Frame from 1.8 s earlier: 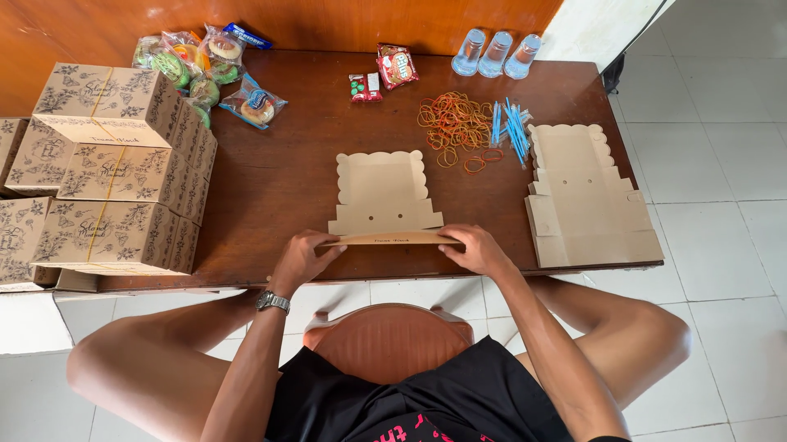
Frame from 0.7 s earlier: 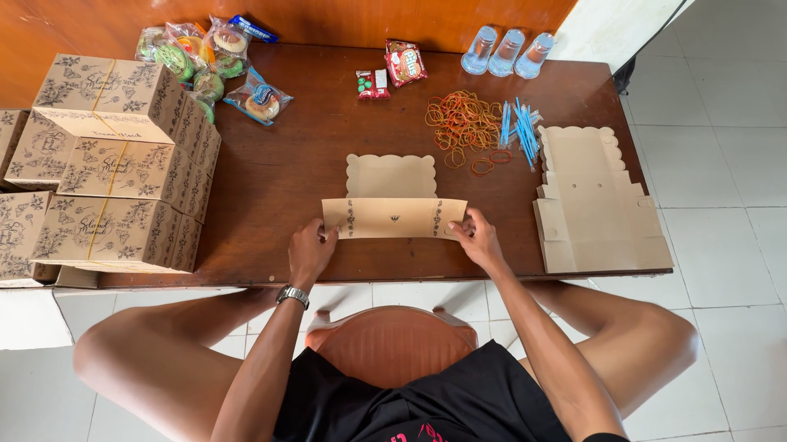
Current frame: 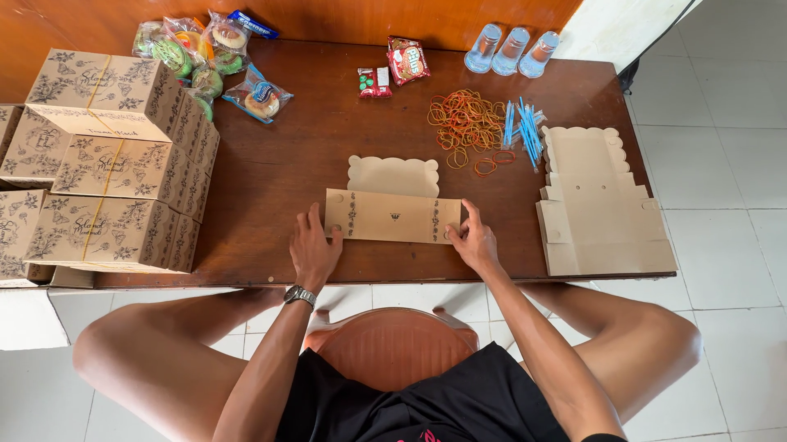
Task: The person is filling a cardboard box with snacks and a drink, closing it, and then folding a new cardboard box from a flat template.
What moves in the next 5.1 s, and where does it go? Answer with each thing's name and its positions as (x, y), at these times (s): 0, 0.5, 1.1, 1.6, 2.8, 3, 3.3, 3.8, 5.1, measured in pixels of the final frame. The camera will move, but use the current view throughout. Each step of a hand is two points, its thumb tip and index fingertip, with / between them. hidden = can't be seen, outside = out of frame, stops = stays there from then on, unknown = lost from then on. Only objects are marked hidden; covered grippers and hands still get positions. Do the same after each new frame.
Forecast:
left hand: (333, 231)/(316, 208) (366, 251)/(372, 227) (366, 250)/(372, 227) (367, 250)/(372, 229) (392, 245)/(374, 234) (391, 246)/(373, 235) (389, 246)/(373, 234) (400, 245)/(377, 236) (450, 297)/(484, 282)
right hand: (450, 229)/(464, 203) (447, 230)/(454, 211) (446, 229)/(450, 215) (446, 229)/(449, 217) (404, 244)/(427, 226) (413, 245)/(428, 225) (423, 246)/(429, 226) (431, 247)/(430, 227) (427, 247)/(421, 205)

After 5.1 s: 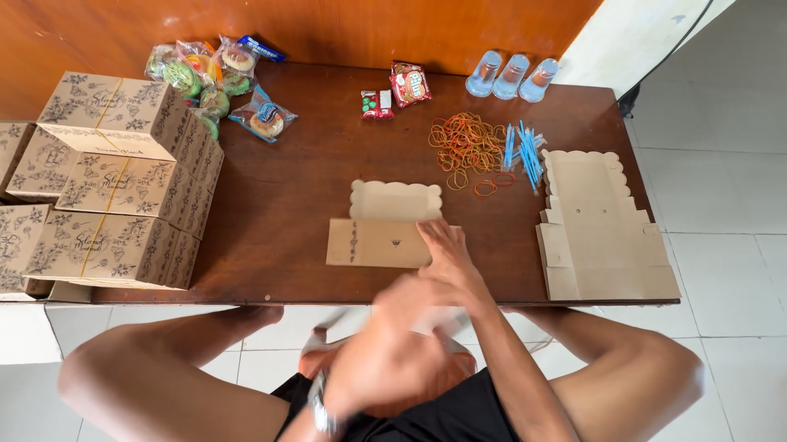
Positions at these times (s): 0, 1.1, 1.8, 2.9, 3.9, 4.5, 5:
right hand: (424, 268)/(418, 225) (411, 272)/(422, 265) (414, 259)/(418, 254) (396, 190)/(391, 162) (388, 198)/(387, 177) (377, 197)/(375, 176) (380, 193)/(380, 173)

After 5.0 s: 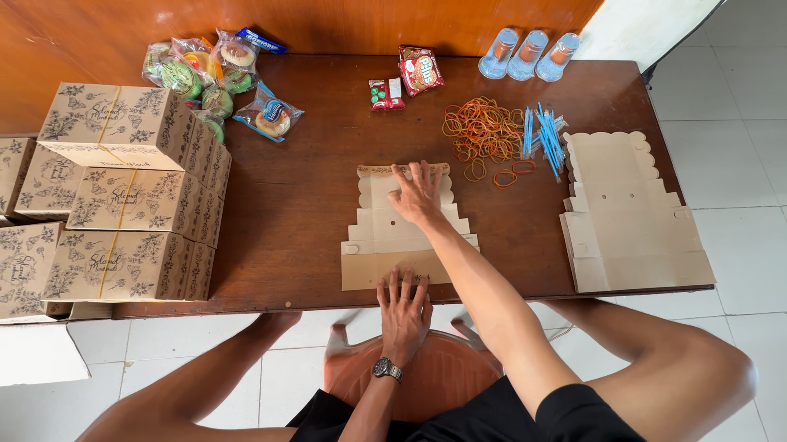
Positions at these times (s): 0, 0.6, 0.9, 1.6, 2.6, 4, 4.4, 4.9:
right hand: (396, 191)/(395, 169) (398, 191)/(412, 167) (397, 193)/(412, 169) (399, 197)/(393, 168) (398, 194)/(418, 179) (414, 180)/(415, 180) (411, 185)/(414, 164) (411, 175)/(416, 166)

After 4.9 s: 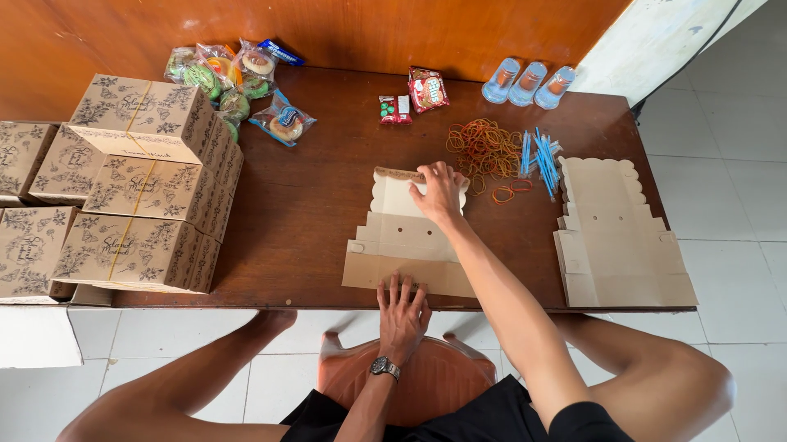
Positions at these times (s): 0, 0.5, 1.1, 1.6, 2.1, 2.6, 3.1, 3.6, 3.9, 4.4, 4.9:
brown cardboard box template: (414, 236) (410, 250) stops
right hand: (414, 185)/(419, 176) (413, 221)/(417, 210) (410, 260)/(414, 254) (409, 263)/(414, 258) (412, 258)/(412, 258) (407, 252)/(397, 224) (403, 258)/(385, 215) (400, 258)/(392, 214) (400, 257)/(406, 219) (400, 253)/(437, 221) (408, 255)/(455, 225)

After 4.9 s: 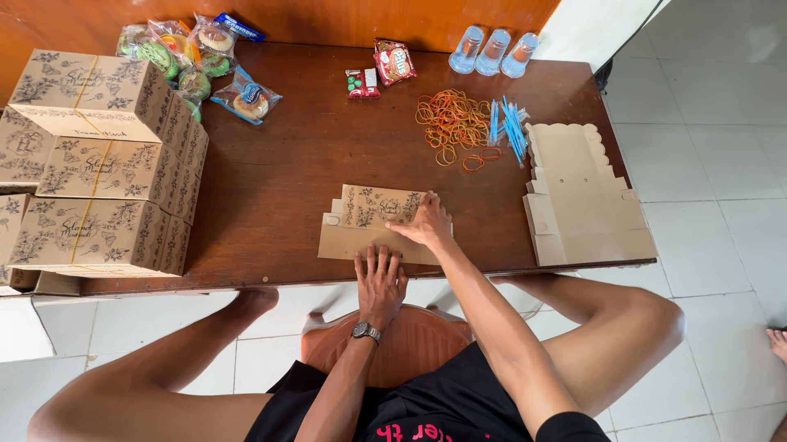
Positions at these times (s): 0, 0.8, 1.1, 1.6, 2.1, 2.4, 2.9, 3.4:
right hand: (384, 224)/(430, 193) (372, 224)/(401, 189) (374, 226)/(384, 188) (364, 214)/(369, 195) (367, 222)/(346, 188) (373, 218)/(353, 186) (378, 221)/(402, 187) (412, 215)/(424, 206)

